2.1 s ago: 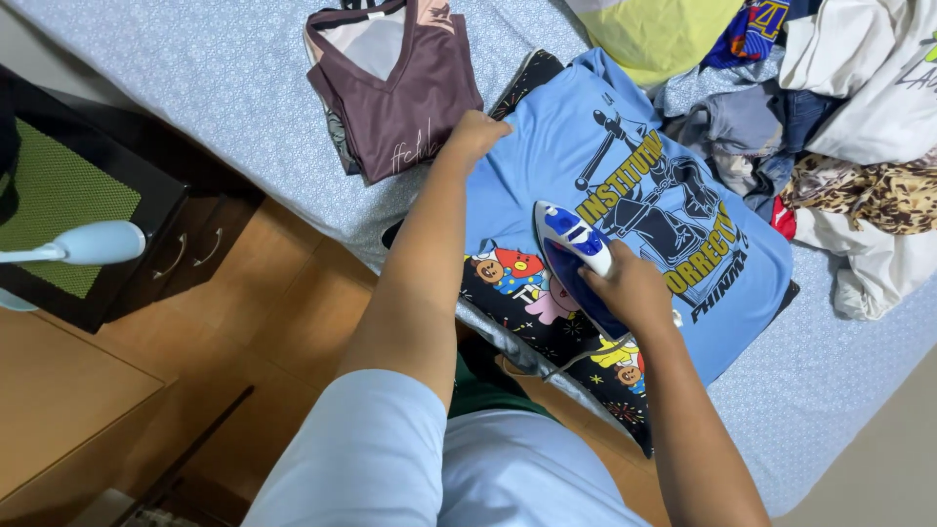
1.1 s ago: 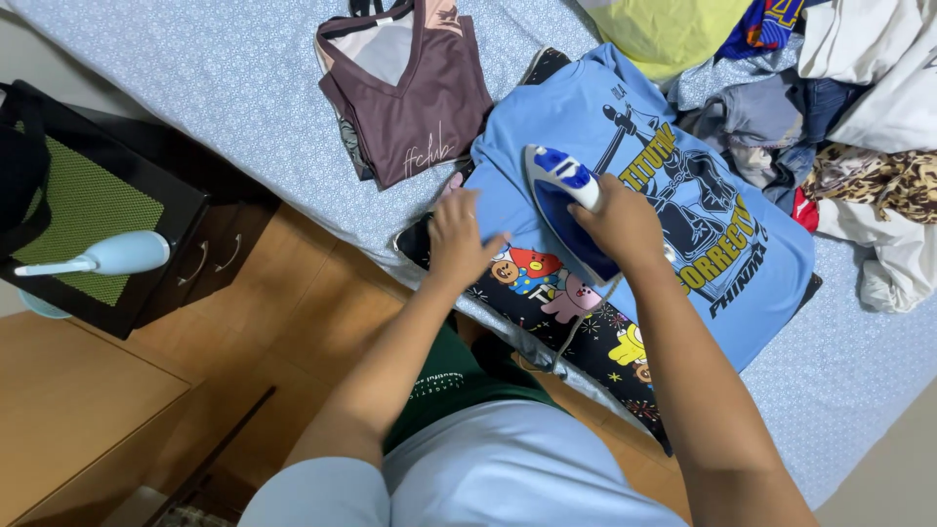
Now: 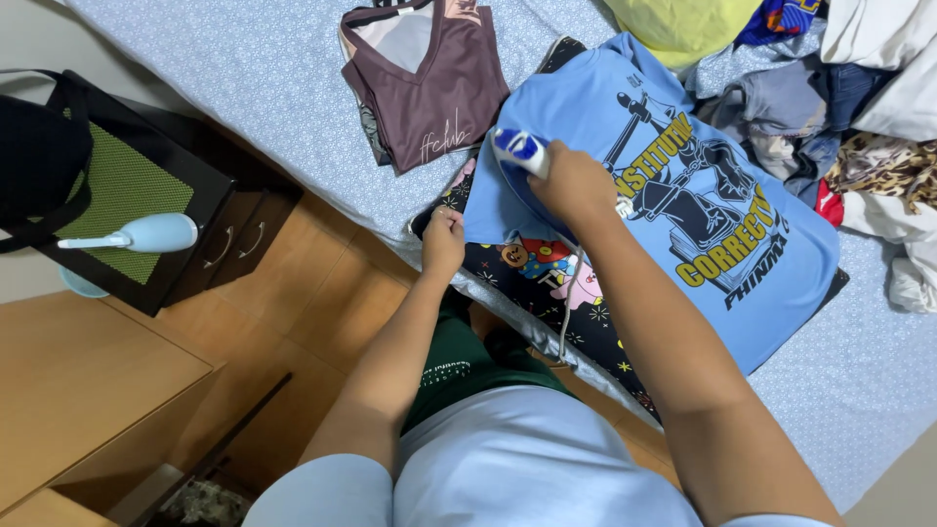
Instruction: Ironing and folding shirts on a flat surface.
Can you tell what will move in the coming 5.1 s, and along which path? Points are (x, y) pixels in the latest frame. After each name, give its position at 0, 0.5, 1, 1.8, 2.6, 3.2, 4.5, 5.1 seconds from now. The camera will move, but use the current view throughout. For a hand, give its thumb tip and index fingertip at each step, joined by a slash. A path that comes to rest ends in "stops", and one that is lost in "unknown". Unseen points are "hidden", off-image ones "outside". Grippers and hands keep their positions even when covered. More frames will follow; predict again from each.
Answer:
blue and white steam iron: (534, 173) (542, 184) (626, 247) (587, 194) (547, 192) (723, 330) (789, 374) (801, 391)
light blue printed T-shirt: (662, 193) (662, 198) (661, 200) (656, 186) (656, 208) (668, 230) (668, 230) (690, 235)
left hand: (459, 223)/(457, 220) (457, 220)/(451, 214) (537, 251)/(536, 210) (491, 171)/(459, 148) (459, 192)/(455, 188) (629, 277)/(645, 228) (611, 258)/(635, 247) (608, 251)/(632, 236)
right hand: (531, 184)/(550, 163) (548, 200)/(559, 180) (621, 258)/(647, 248) (581, 203)/(607, 186) (543, 206)/(557, 185) (709, 329)/(728, 336) (746, 372)/(796, 376) (741, 375)/(738, 365)

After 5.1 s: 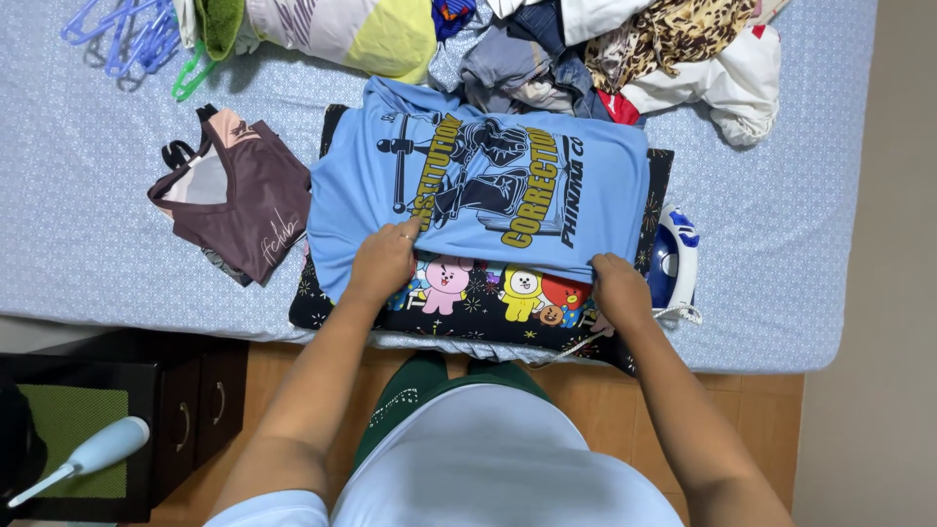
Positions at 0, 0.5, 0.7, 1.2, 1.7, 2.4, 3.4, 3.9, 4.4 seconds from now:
light blue printed T-shirt: (476, 187) (478, 218) (476, 217) (467, 218) (465, 230) (466, 234) (455, 241) (453, 238) (457, 234)
left hand: (403, 245)/(413, 222) (417, 311)/(432, 279) (450, 314)/(462, 270) (447, 312)/(481, 281) (466, 311)/(502, 279) (381, 216)/(373, 192) (351, 252)/(337, 222) (445, 177)/(449, 136) (464, 141)/(460, 131)
right hand: (603, 275)/(595, 267) (585, 335)/(575, 327) (569, 312)/(570, 301) (580, 285)/(618, 255) (579, 322)/(577, 273) (570, 295)/(585, 257) (489, 229)/(482, 210) (616, 207)/(654, 201) (643, 196)/(648, 199)

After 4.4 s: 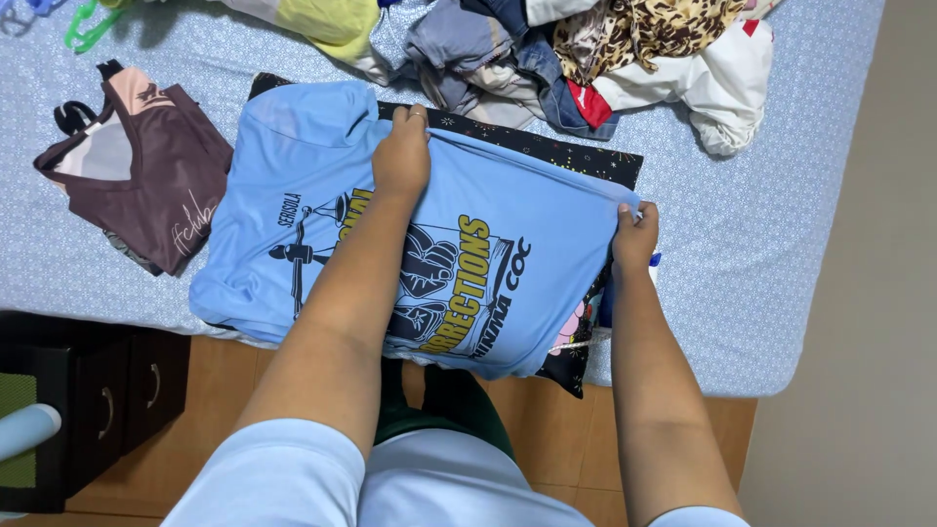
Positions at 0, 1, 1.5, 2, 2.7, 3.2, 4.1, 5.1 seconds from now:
blue and white steam iron: (650, 271) (600, 263) (515, 221) (564, 239) (565, 269) (311, 230) (347, 191) (367, 193)
light blue printed T-shirt: (417, 234) (378, 236) (378, 236) (378, 236) (378, 236) (403, 229) (404, 223) (414, 229)
left hand: (426, 134)/(422, 123) (378, 191)/(366, 156) (382, 171)/(397, 130) (470, 237)/(469, 183) (377, 205)/(368, 170) (264, 154)/(248, 146) (242, 168)/(239, 155) (265, 133)/(256, 132)
right hand: (622, 204)/(627, 207) (586, 301)/(609, 272) (507, 226)/(533, 227) (566, 245)/(579, 247) (574, 277)/(584, 275) (306, 245)/(329, 209) (347, 201)/(373, 172) (370, 195)/(399, 184)

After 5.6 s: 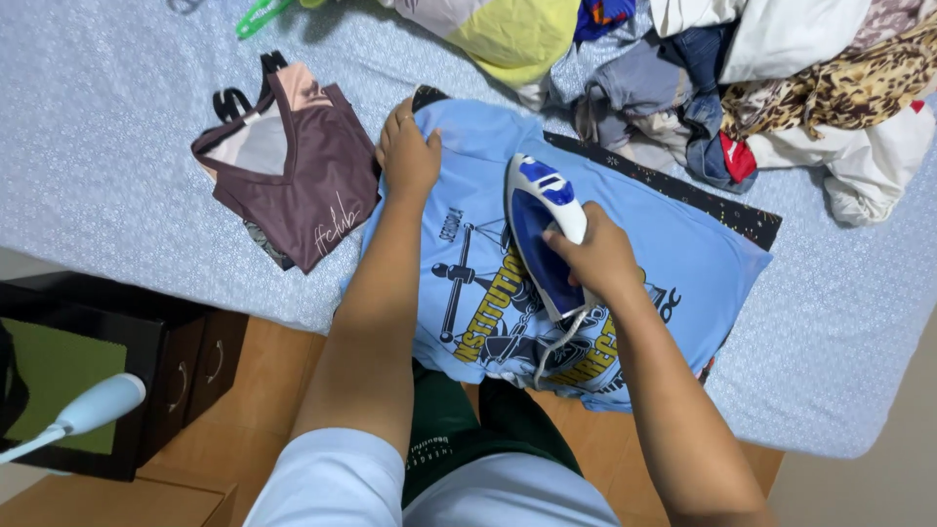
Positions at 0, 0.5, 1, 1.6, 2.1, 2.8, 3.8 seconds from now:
blue and white steam iron: (548, 231) (612, 250) (760, 311) (767, 351) (791, 402) stops
light blue printed T-shirt: (549, 261) (542, 265) (542, 265) (550, 269) (512, 278) (456, 323) (627, 150)
left hand: (439, 135)/(408, 102) (540, 230)/(535, 187) (536, 232)/(531, 186) (669, 248)/(671, 197) (577, 280)/(560, 240) (451, 373)/(442, 344) (505, 256)/(520, 239)
right hand: (546, 236)/(571, 229) (593, 247)/(620, 241) (722, 297)/(736, 302) (740, 341)/(748, 342) (705, 282)/(733, 267) (478, 247)/(464, 235) (659, 320)/(675, 319)

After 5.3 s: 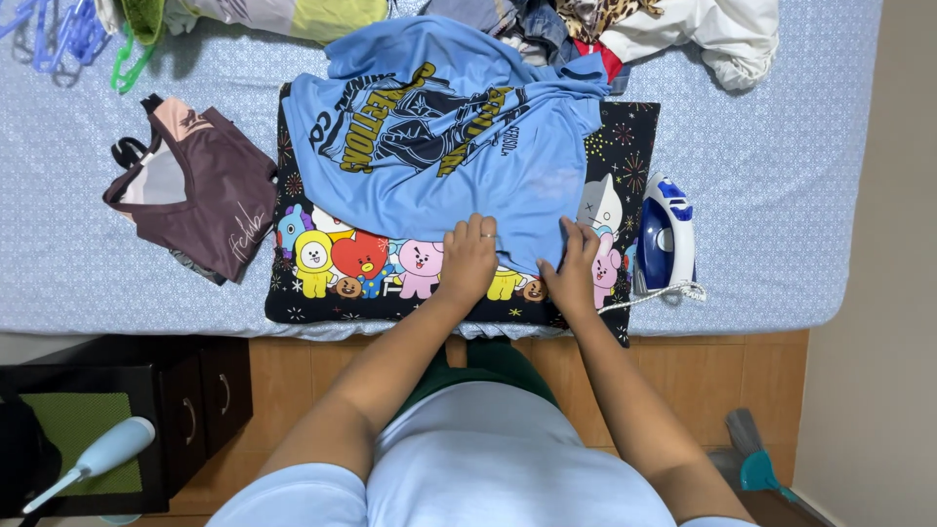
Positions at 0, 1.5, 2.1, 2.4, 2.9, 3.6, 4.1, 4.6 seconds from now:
blue and white steam iron: (665, 237) (490, 252) (500, 267) (568, 248) (560, 239) (493, 251) (622, 243) (677, 253)
left hand: (484, 247)/(490, 232) (449, 231)/(439, 237) (442, 231)/(434, 236) (444, 230)/(435, 235) (448, 229)/(437, 233) (445, 226)/(442, 228) (479, 249)/(475, 222) (491, 250)/(499, 236)
right hand: (539, 263)/(565, 218) (529, 262)/(540, 239) (548, 274)/(552, 253) (591, 253)/(605, 238) (594, 241)/(613, 230) (543, 258)/(554, 236) (636, 235)/(653, 231) (688, 227)/(691, 237)

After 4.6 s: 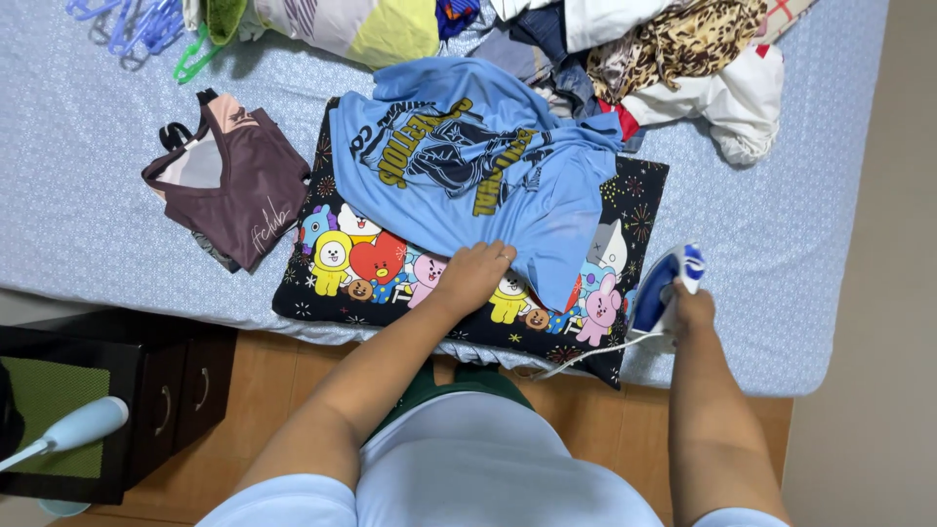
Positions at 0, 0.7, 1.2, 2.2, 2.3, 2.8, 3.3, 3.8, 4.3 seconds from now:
blue and white steam iron: (668, 290) (711, 364) stops
light blue printed T-shirt: (476, 168) (505, 178) (535, 200) (527, 190) (543, 100) outside (498, 181) (496, 188) (500, 165)
left hand: (495, 269)/(504, 257) (569, 273)/(589, 278) (528, 253)/(530, 238) (443, 148)/(448, 143) (443, 41)/(448, 19) (439, 4)/outside (452, 251)/(463, 239) (496, 288)/(497, 263) (391, 183)/(395, 173)
right hand: (676, 278)/(678, 288) (499, 307)/(504, 279) (591, 253)/(582, 247) (621, 186)/(622, 187) (661, 76)/(657, 80) (819, 37)/(838, 18) (616, 282)/(631, 262) (547, 276)/(556, 258) (622, 235)/(617, 218)

